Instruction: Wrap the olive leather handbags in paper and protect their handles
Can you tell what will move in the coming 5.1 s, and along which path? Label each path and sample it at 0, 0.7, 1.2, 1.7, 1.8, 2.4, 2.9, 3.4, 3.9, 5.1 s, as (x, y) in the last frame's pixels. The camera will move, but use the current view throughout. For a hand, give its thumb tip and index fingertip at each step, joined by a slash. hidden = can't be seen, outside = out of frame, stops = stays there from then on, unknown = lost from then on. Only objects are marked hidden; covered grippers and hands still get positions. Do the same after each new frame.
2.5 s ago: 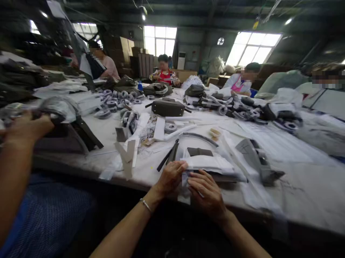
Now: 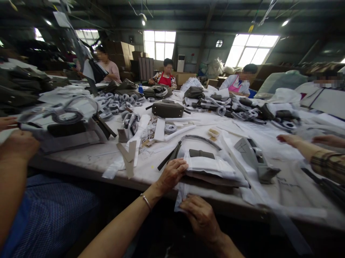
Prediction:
white wrapping paper sheet: (206, 166) (208, 169) (215, 171) (204, 169) (200, 168) (200, 167) (201, 167) (203, 167) (203, 168) (197, 169)
left hand: (184, 172)/(189, 167) (186, 168)/(184, 170) (191, 171)/(192, 170) (190, 179)/(194, 170) (189, 179)/(194, 170) (188, 178)/(195, 170) (186, 179)/(194, 170) (188, 178)/(195, 169) (189, 181)/(194, 170) (191, 180)/(194, 170)
right hand: (187, 207)/(180, 210) (189, 162)/(188, 166) (188, 163)/(188, 166) (191, 159)/(190, 157) (198, 154)/(197, 153) (274, 161)/(277, 170) (272, 158)/(271, 159) (277, 176)/(280, 178) (239, 161)/(239, 164) (190, 156)/(188, 156)

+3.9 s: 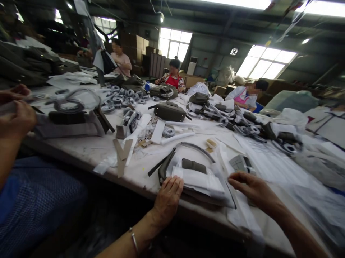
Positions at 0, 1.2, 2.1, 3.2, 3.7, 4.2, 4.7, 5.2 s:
olive leather handbag: (193, 176) (190, 179) (189, 187) stops
white wrapping paper sheet: (194, 178) (186, 178) (189, 191) (190, 199) (198, 196) stops
left hand: (177, 191)/(185, 181) (179, 191)/(184, 181) (166, 178)/(168, 175) unknown
right hand: (230, 182)/(230, 184) (183, 165)/(181, 165) (210, 189)/(209, 183) (178, 188)/(177, 175) (214, 153)/(211, 152) (214, 146)/(213, 149) (221, 151)/(218, 155) (217, 157)/(217, 161)

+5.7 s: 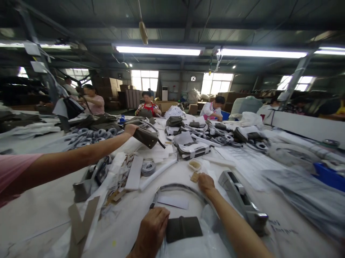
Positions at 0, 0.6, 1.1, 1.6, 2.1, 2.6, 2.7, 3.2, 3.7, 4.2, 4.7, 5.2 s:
small white paper piece: hidden (182, 235) outside outside outside outside outside (161, 235) (154, 199) (152, 198) (155, 206) (148, 209)
small tan card: (195, 177) (191, 237) hidden hidden hidden outside outside hidden hidden hidden hidden hidden
left hand: (165, 215)/(170, 215) (188, 239)/(190, 219) outside outside outside (171, 250)/(169, 257) (172, 252)/(170, 257) (144, 209)/(146, 209) (150, 208)/(155, 202) (149, 206)/(153, 207) (145, 210)/(144, 213) (140, 207)/(141, 213)
right hand: (196, 178)/(198, 177) (193, 231)/(194, 232) (190, 254)/(193, 249) outside/(179, 256) outside (183, 257)/(184, 255) (179, 247)/(180, 245) (163, 203)/(165, 199) (153, 212)/(155, 213) (151, 209)/(151, 209) (163, 214)/(159, 209) (153, 211)/(151, 208)

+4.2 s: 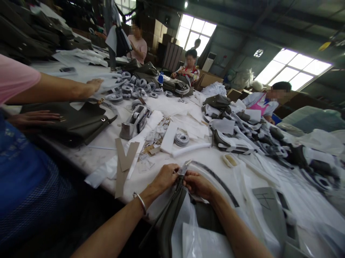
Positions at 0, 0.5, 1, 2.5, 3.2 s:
small white paper piece: (184, 169) (186, 178) (182, 178) (178, 177) (181, 177)
left hand: (179, 174)/(181, 176) (176, 176)/(175, 178) (177, 174)/(174, 177) (174, 171)/(171, 174) (179, 181)/(185, 176)
right hand: (184, 179)/(182, 179) (192, 188)/(187, 181) (186, 183)/(184, 179) (178, 184)/(176, 178) (178, 176)/(178, 174)

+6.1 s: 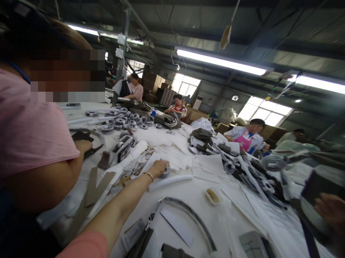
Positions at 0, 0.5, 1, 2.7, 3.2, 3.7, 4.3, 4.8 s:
coiled strap wrapped in paper: (164, 170) (175, 212) (169, 211) (170, 211) (172, 205) (169, 211) (171, 206) (169, 203)
brown cardboard strip: hidden hidden hidden hidden (125, 182) (157, 169) (188, 208) hidden
left hand: (172, 167)/(170, 163) (176, 203)/(183, 197) (171, 205)/(174, 199) (174, 205)/(176, 198) (175, 207)/(177, 202) (171, 208)/(176, 202) (170, 203)/(177, 195) (169, 202)/(178, 191)

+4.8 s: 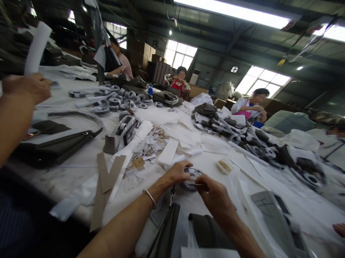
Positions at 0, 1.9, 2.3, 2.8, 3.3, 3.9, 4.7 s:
coiled strap wrapped in paper: (191, 179) (184, 188) (188, 185) (189, 190) (192, 183) (192, 185) (194, 180)
brown cardboard strip: hidden (191, 166) (195, 166) (197, 172) (197, 163) (195, 163) (203, 170)
right hand: (199, 184)/(196, 186) (190, 177)/(185, 177) (191, 175)/(194, 172) (196, 178)/(198, 179) (197, 177)/(202, 170) (202, 179)/(198, 176) (201, 174)/(202, 174)

